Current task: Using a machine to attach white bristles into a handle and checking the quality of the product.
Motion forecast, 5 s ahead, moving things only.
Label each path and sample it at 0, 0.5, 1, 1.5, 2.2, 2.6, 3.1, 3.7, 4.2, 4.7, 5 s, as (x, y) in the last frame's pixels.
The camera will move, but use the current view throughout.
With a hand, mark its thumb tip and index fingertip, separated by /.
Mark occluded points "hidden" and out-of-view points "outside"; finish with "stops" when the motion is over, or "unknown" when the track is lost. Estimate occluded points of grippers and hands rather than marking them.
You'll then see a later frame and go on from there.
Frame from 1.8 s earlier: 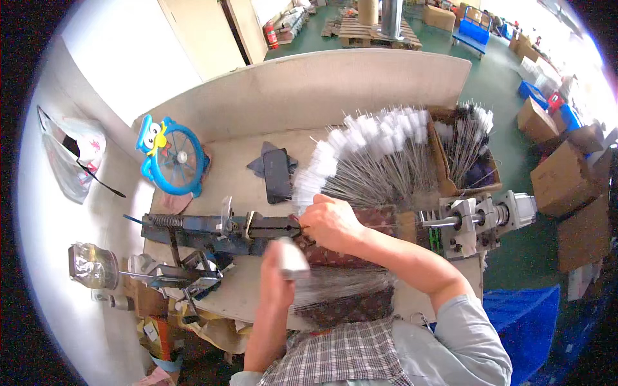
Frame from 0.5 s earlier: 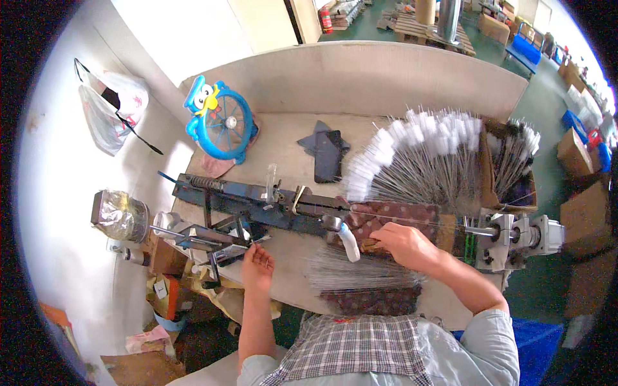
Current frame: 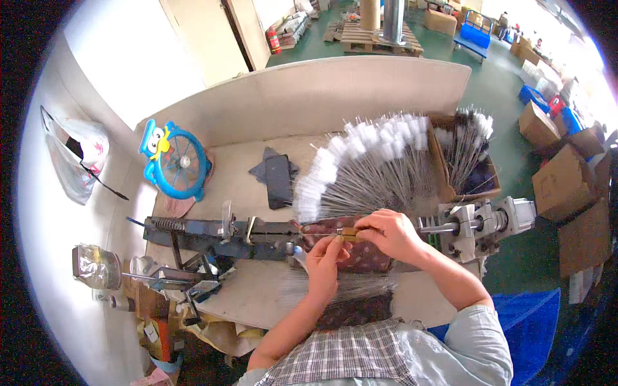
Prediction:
small yellow bristle clip: (350, 234) (331, 226) (323, 233) (317, 229) (317, 230) (318, 232) (318, 231) (316, 232) (319, 236) (327, 239) (327, 239)
tuft of white bristles: (339, 235) (314, 231) (312, 234) (309, 233) (311, 234) (313, 233) (311, 233) (311, 232) (321, 234) stops
black bristle dispenser lever: (191, 309) (191, 309) (191, 309) (191, 309) (191, 309) (191, 309) (191, 309) (191, 309) (191, 309) (191, 309) (179, 302)
left hand: (337, 240)/(343, 240) (311, 238)/(317, 237) (302, 235)/(320, 234) (309, 238)/(314, 237) (312, 238)/(313, 238) (319, 236)/(319, 236) (313, 236)/(315, 237) (311, 237)/(316, 237) (284, 241)/(313, 230) (215, 298)/(224, 298) (178, 310)/(186, 310)
right hand: (362, 235)/(362, 227) (342, 229)/(346, 223) (327, 232)/(326, 225) (325, 243)/(320, 231) (323, 244)/(322, 227) (333, 242)/(330, 229) (327, 242)/(324, 230) (327, 242)/(324, 227) (354, 245)/(349, 236) (384, 276)/(382, 269) (392, 274)/(387, 272)

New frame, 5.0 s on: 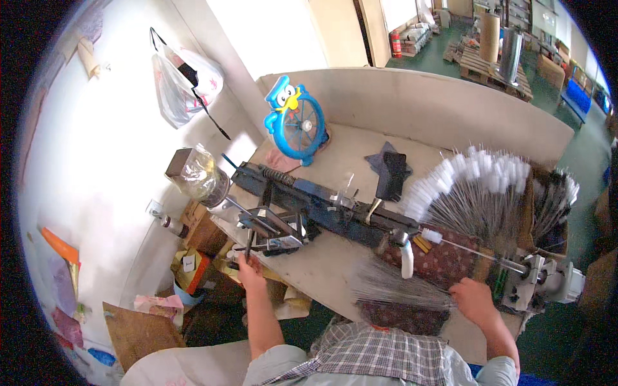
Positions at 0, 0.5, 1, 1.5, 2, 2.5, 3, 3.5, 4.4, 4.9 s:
white-handled clamp lever: (407, 259) (404, 256) (419, 248) (419, 248) (419, 248) (411, 257) (399, 254) (393, 254) stops
small yellow bristle clip: (421, 243) (421, 243) (421, 243) (421, 243) (420, 244) (420, 244) (419, 245) (417, 254) (443, 247) (430, 228)
brush wire stem: hidden hidden (503, 230) (495, 243) (456, 251) (455, 246) (450, 247) stops
tuft of white bristles: hidden hidden hidden hidden hidden hidden hidden hidden (433, 241) (413, 229)
black bristle dispenser lever: (249, 246) (264, 257) stops
left hand: (239, 253)/(247, 256) (410, 260)/(410, 261) (413, 279)/(419, 297) (485, 241)/(483, 240) (405, 268)/(408, 274) (405, 255)/(396, 264) (406, 255)/(405, 253) (305, 241)/(313, 245) (432, 246)/(436, 247) (412, 235)/(415, 239)
right hand: (456, 299)/(452, 295) (455, 300)/(453, 294) (521, 277)/(521, 268) (508, 249)/(507, 242) (425, 245)/(430, 242) (413, 233)/(415, 232) (428, 263)/(426, 259) (419, 261)/(422, 254) (456, 249)/(456, 240) (443, 233)/(444, 228)

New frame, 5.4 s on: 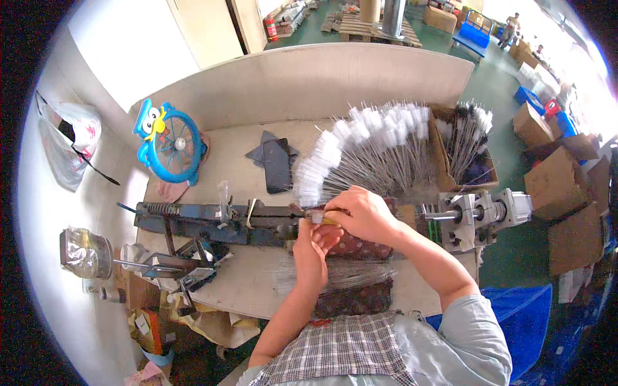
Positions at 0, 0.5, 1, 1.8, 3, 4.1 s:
white-handled clamp lever: (305, 246) (305, 246) (305, 246) (305, 246) (305, 246) (327, 248)
small yellow bristle clip: (326, 218) (321, 215) (318, 215) (324, 214) (327, 234) (327, 234)
tuft of white bristles: (317, 217) (320, 216) (320, 218) (318, 216) (337, 216) (337, 216)
left hand: (307, 219)/(324, 218) (311, 224)/(314, 222) (318, 223)/(316, 222) (321, 223)/(321, 218) (242, 268)/(247, 263) (329, 236)/(334, 242)
right hand: (331, 217)/(332, 210) (330, 228)/(324, 216) (333, 228)/(328, 215) (338, 226)/(333, 214) (380, 261)/(376, 255) (387, 256)/(383, 251)

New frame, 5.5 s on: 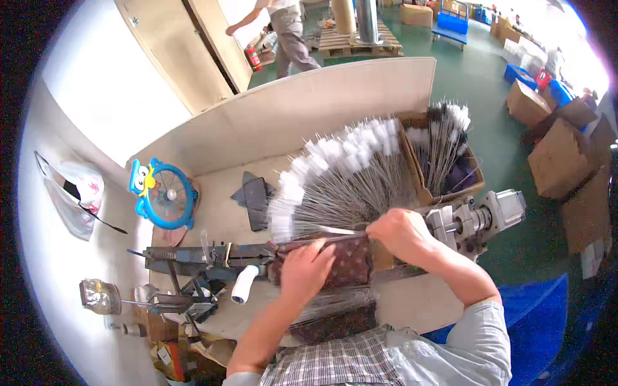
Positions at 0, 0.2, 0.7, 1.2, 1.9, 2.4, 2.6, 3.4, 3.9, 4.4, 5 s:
white-handled clamp lever: (244, 284) (244, 284) (244, 284) (289, 279) stops
small yellow bristle clip: (299, 268) (299, 268) (299, 268) (299, 268) (303, 268) (308, 278) (309, 275) (304, 255) (294, 257) (285, 254) (283, 256)
brush wire stem: (340, 232) (328, 240) (340, 248) (341, 245) (329, 250) stops
tuft of white bristles: hidden hidden hidden hidden hidden (215, 300) (212, 302) (276, 256) (272, 261) stops
left hand: (331, 257)/(332, 243) (282, 296)/(279, 288) (272, 293)/(281, 290) (296, 278)/(290, 284) (271, 281)/(267, 281) (217, 302)/(223, 303) (219, 303)/(220, 303) (283, 262)/(288, 261) (275, 260)/(297, 261) (282, 261)/(288, 260) (284, 262)/(284, 259)
right hand: (376, 236)/(374, 233) (371, 247)/(371, 241) (283, 260)/(286, 257) (284, 257)/(287, 254) (307, 275)/(303, 263) (314, 284)/(318, 275) (318, 280)/(317, 272) (316, 255)/(311, 245) (292, 253)/(293, 248) (292, 265)/(286, 250) (298, 266)/(288, 254)

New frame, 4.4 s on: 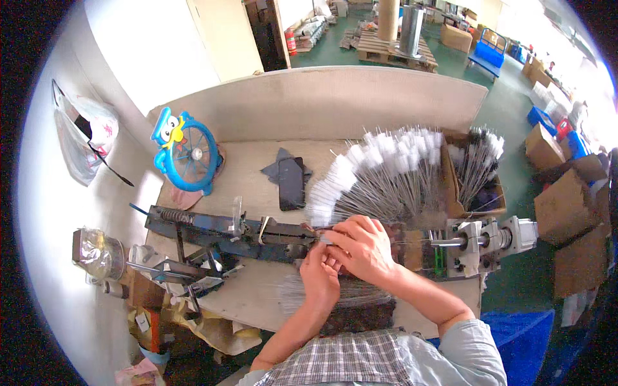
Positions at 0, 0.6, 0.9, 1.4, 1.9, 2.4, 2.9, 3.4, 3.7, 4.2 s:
small yellow bristle clip: (326, 237) (324, 238) (329, 239) (328, 238) (327, 238) (329, 238) (328, 243) (334, 249) stops
tuft of white bristles: (323, 238) (321, 239) (324, 242) (324, 241) (323, 241) (324, 240) (338, 240) stops
black bristle dispenser lever: (194, 303) (194, 303) (194, 303) (194, 303) (194, 303) (194, 303) (194, 303) (194, 303) (176, 298) (195, 304)
left hand: (318, 244)/(325, 244) (321, 245)/(322, 243) (323, 245)/(324, 243) (320, 243)/(324, 246) (325, 245)/(324, 241) (326, 244)/(324, 240) (300, 248)/(321, 238) (225, 288)/(231, 286) (173, 304)/(180, 300) (301, 274)/(307, 270)
right hand: (334, 249)/(333, 232) (340, 251)/(335, 237) (344, 251)/(340, 240) (336, 250)/(334, 234) (340, 250)/(335, 237) (343, 249)/(341, 235) (358, 253)/(357, 244) (377, 288)/(378, 283) (385, 286)/(386, 284) (394, 283)/(390, 279)

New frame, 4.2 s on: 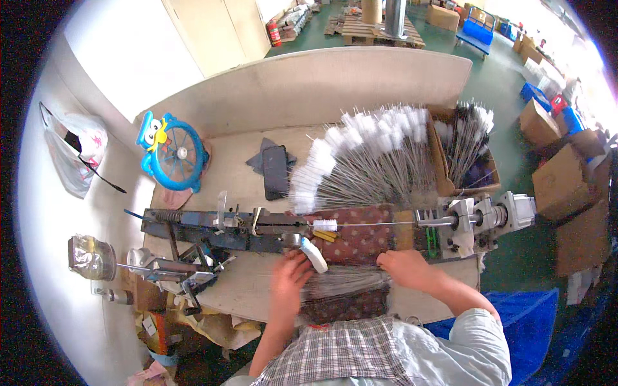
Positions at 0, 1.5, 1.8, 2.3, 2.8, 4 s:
white-handled clamp lever: (314, 256) (314, 256) (314, 256) (310, 256) (299, 251) (304, 245)
small yellow bristle clip: (325, 234) hidden hidden hidden (321, 233) (342, 220)
brush wire stem: hidden (348, 223) (356, 223) (367, 222) (340, 223) (340, 223)
left hand: (293, 263)/(299, 259) (365, 245)/(367, 226) (310, 262)/(310, 257) (309, 248)/(302, 262) (316, 252)/(309, 253) (311, 253)/(317, 253)
right hand: (389, 268)/(385, 264) (386, 226)/(385, 222) (312, 231)/(311, 227) (305, 227)/(308, 226) (333, 250)/(331, 244) (350, 225)/(348, 214)

